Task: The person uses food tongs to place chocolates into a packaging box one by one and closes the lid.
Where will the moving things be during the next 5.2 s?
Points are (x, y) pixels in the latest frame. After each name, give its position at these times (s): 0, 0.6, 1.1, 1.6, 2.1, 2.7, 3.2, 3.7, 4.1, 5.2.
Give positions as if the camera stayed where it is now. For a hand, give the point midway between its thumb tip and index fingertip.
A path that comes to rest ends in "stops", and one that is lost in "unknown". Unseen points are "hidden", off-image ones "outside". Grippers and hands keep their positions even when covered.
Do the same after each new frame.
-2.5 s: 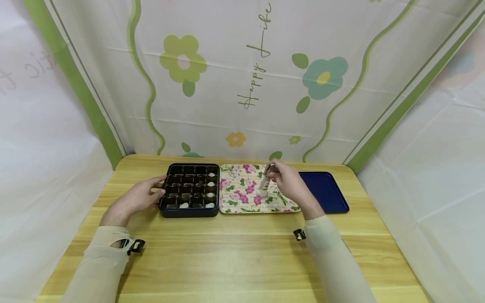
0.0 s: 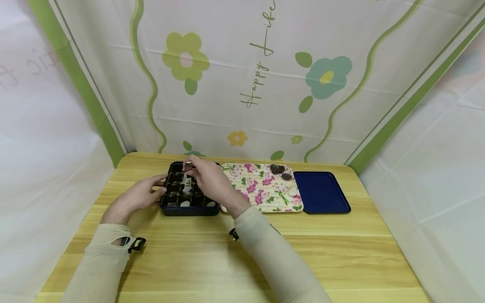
small food tongs: (188, 178) (191, 176) (235, 157) (285, 158) (301, 176) (297, 176) (287, 176) (284, 179) (274, 170) (264, 174)
white chocolate: (293, 192) (293, 192) (293, 192) (293, 192) (293, 192) (293, 192) (280, 192) (277, 195) (267, 186) (257, 188)
right hand: (184, 170) (190, 167) (236, 151) (289, 151) (307, 163) (299, 164) (289, 166) (283, 167) (277, 163) (267, 166)

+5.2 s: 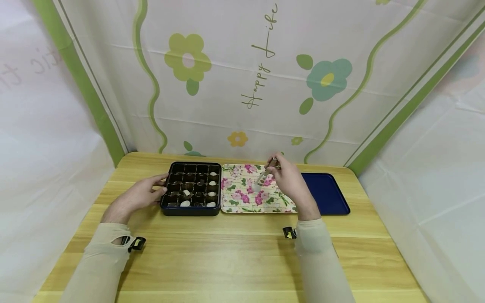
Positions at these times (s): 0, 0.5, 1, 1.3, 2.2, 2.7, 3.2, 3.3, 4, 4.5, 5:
small food tongs: (264, 175) (262, 174) (255, 172) (241, 162) (186, 168) (186, 170) (188, 170) (189, 169) (227, 160) (248, 168) (248, 171)
white chocolate: (258, 189) (256, 188) (250, 185) (236, 176) (188, 179) stops
right hand: (268, 167) (263, 166) (257, 163) (243, 156) (183, 159) (181, 163) (180, 160) (181, 160) (224, 153) (246, 162) (246, 164)

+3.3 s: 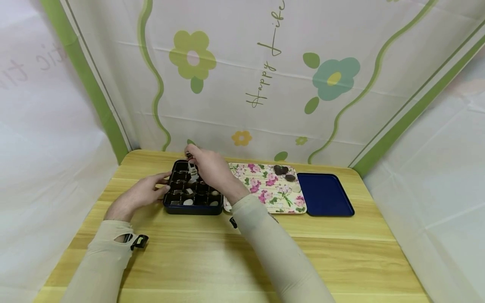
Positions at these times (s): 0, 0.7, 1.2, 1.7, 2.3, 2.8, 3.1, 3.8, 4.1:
small food tongs: (192, 168) (230, 159) (251, 167) (252, 171) (287, 167) (305, 174) (302, 174) (265, 176) (264, 179)
white chocolate: hidden hidden hidden hidden hidden (295, 188) (294, 187) (257, 177) (254, 179)
right hand: (185, 158) (228, 152) (249, 161) (249, 163) (286, 164) (306, 168) (303, 169) (264, 177) (261, 181)

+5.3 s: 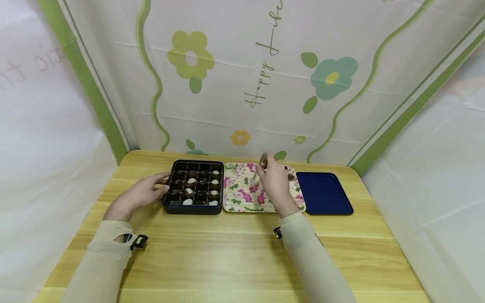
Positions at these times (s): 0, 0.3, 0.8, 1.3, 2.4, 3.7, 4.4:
small food tongs: (260, 168) (263, 169) (269, 162) (267, 161) (201, 150) (198, 154) (246, 151)
white chocolate: (256, 179) (258, 180) (264, 174) (261, 174) (195, 164) (192, 171) (192, 171)
right hand: (259, 166) (262, 164) (268, 158) (267, 153) (198, 143) (197, 143) (245, 147)

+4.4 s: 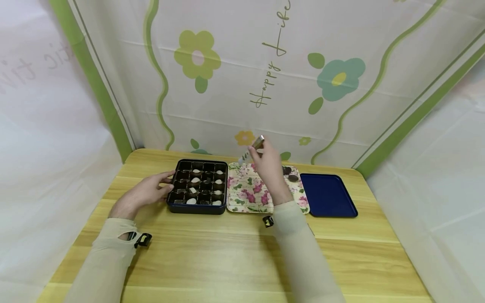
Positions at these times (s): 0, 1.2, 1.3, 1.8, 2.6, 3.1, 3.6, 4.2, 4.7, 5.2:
small food tongs: (251, 151) (301, 168) (300, 169) (285, 176) (281, 178) (272, 174) (235, 164) (200, 165) (186, 170) (185, 172)
dark chocolate: (293, 178) (293, 177) (292, 176) (270, 189) (274, 194) (266, 189) (225, 180) (190, 181) (178, 186) (178, 190)
right hand: (250, 148) (303, 166) (303, 167) (291, 169) (280, 172) (272, 169) (234, 160) (199, 160) (185, 166) (183, 168)

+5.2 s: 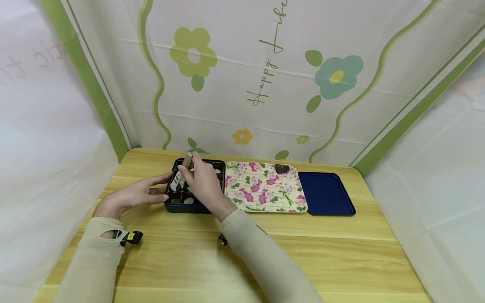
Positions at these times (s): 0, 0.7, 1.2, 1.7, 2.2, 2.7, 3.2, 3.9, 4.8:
small food tongs: (181, 172) (200, 162) (247, 156) (285, 156) (293, 158) (285, 162) (280, 171) (275, 167) (202, 171)
dark chocolate: (280, 171) (280, 171) (280, 171) (280, 171) (281, 170) (274, 175) (267, 185) (268, 181) (189, 189)
right hand: (179, 167) (200, 157) (250, 149) (290, 147) (297, 151) (289, 153) (288, 162) (274, 163) (203, 165)

